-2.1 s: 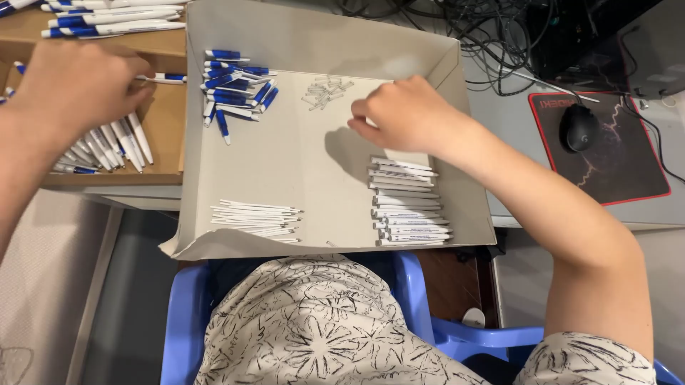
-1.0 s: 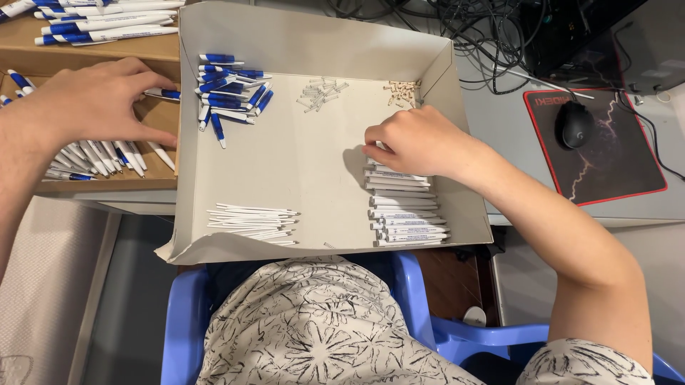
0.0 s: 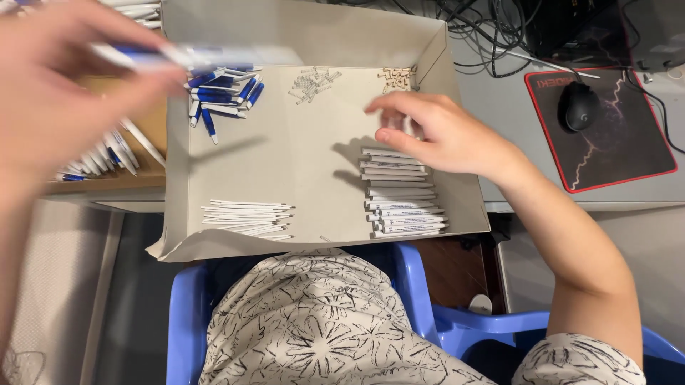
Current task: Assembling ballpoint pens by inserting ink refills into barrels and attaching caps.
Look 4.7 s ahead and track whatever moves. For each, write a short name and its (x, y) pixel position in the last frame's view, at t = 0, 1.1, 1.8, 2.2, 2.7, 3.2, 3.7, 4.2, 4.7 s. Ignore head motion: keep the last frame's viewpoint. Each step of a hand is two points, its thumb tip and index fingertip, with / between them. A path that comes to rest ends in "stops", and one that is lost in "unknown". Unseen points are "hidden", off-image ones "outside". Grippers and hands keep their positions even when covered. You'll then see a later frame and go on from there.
white pen barrel: (219, 56) (355, 159) (347, 165) (346, 167) (335, 168) (329, 166) (334, 165) (334, 169) (340, 166)
blue pen cap with white clip: (131, 55) (307, 160) (308, 168) (305, 171) (292, 166) (286, 168) stops
left hand: (184, 69)/(164, 41) (290, 164)/(299, 157) (297, 173)/(306, 164) (297, 174)/(295, 175) (283, 172)/(267, 178) (274, 174)/(271, 176) (274, 174)/(274, 173) stops
right hand: (378, 135)/(368, 117) (372, 164)/(370, 163) (374, 157)/(380, 173) (373, 161)/(388, 174) (372, 170)/(378, 176) (371, 170)/(374, 171) (378, 166)/(377, 173) (383, 160)/(387, 174) (383, 168)/(382, 162)

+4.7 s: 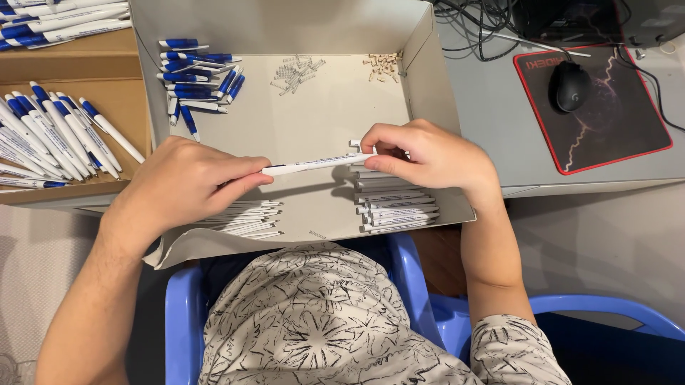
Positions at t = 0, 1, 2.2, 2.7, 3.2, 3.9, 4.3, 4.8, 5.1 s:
right hand: (369, 162)/(369, 156) (370, 160)/(365, 162) (367, 169)/(363, 163) (366, 172)/(368, 167) (367, 170)/(375, 170) (367, 166)/(368, 169) (368, 168)/(376, 167) (370, 163)/(371, 161) (371, 157)/(372, 169)

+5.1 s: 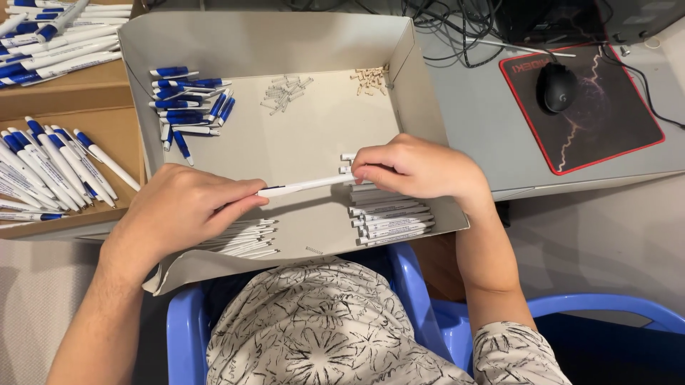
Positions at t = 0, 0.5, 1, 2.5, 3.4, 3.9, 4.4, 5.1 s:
white pen barrel: (317, 183) (320, 178) (368, 153) (359, 165) (360, 159) (361, 163) stops
blue pen cap with white clip: (269, 191) (268, 186) (260, 173) hidden (186, 79) (171, 78) stops
thin white ink refill: hidden hidden (327, 153) (316, 159) (328, 148) (327, 159) (324, 165) (278, 178)
left hand: (259, 200)/(263, 192) (256, 197)/(261, 189) (251, 185)/(262, 168) unknown
right hand: (360, 172)/(362, 183) (362, 175)/(365, 174) (401, 154)/(400, 154) (394, 169)/(392, 178) (392, 164)/(392, 173) stops

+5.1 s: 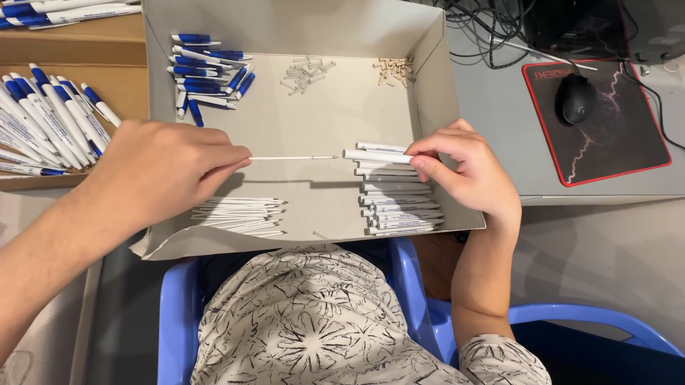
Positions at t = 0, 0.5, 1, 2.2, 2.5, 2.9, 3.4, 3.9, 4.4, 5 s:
white pen barrel: (379, 156) (395, 194) (397, 209) hidden hidden hidden hidden hidden hidden hidden
thin white ink refill: (291, 158) (273, 157) (281, 164) (313, 187) (282, 179) (246, 189) (234, 193) stops
small metal spring: (322, 157) (307, 156) (314, 162) (336, 183) (350, 160) (336, 83) (310, 57) hidden hidden hidden
white ballpoint pen with blue cap: (108, 113) (108, 113) (108, 113) (108, 113) (108, 113) (108, 113) (117, 122) (122, 127) (120, 105) (247, 105)
left hand: (231, 160)/(235, 166) (212, 159)/(213, 168) (216, 163)/(228, 169) (288, 195)/(283, 191) (262, 183)/(257, 183) (193, 179)/(207, 190) (198, 131)/(182, 139) (114, 132)/(115, 118) (111, 110)/(117, 95) (199, 116)/(220, 91)
right hand: (413, 158)/(410, 162) (425, 187)/(420, 184) (426, 213)/(443, 211) (342, 182)/(362, 183) (356, 156)/(363, 161) (355, 79)/(360, 91) (329, 48)/(341, 56) (342, 70)/(362, 77) (396, 93)/(399, 108) (393, 83)/(403, 109)

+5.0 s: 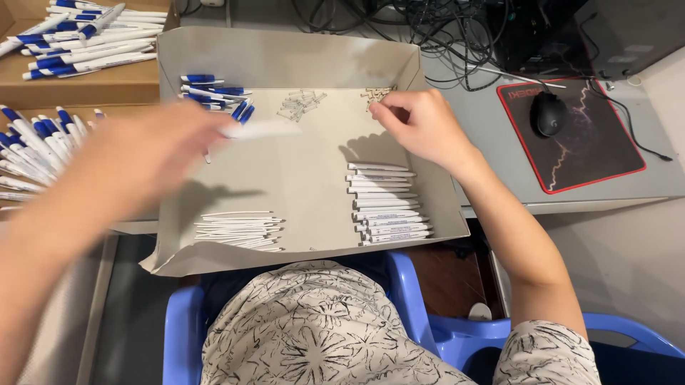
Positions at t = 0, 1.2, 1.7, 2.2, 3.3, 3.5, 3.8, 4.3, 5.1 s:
white ballpoint pen with blue cap: (248, 130) (323, 186) (321, 180) stops
left hand: (206, 144)/(224, 121) (282, 208)/(293, 191) (286, 199)/(287, 185) (283, 190)/(287, 184) (278, 191)/(287, 190) (277, 186)/(288, 183) stops
right hand: (376, 108)/(386, 130) (358, 186)/(355, 192) (360, 178)/(361, 189) (360, 167)/(366, 186) (358, 180)/(367, 187) (358, 178)/(363, 187) (361, 172)/(363, 182) (358, 181)/(365, 179) (359, 180)/(361, 182)

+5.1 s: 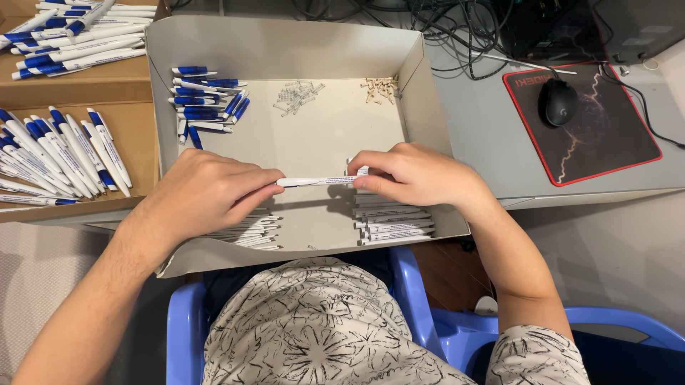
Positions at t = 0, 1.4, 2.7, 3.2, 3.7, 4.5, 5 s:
white ballpoint pen with blue cap: (316, 181) (315, 183) (315, 185) (319, 184) (320, 181) (323, 175) (325, 169)
left hand: (273, 186)/(282, 183) (274, 188)/(283, 183) (272, 188)/(281, 185) (270, 181)/(266, 191) (267, 170)/(259, 183) (271, 177)/(283, 173) (271, 175)/(286, 158)

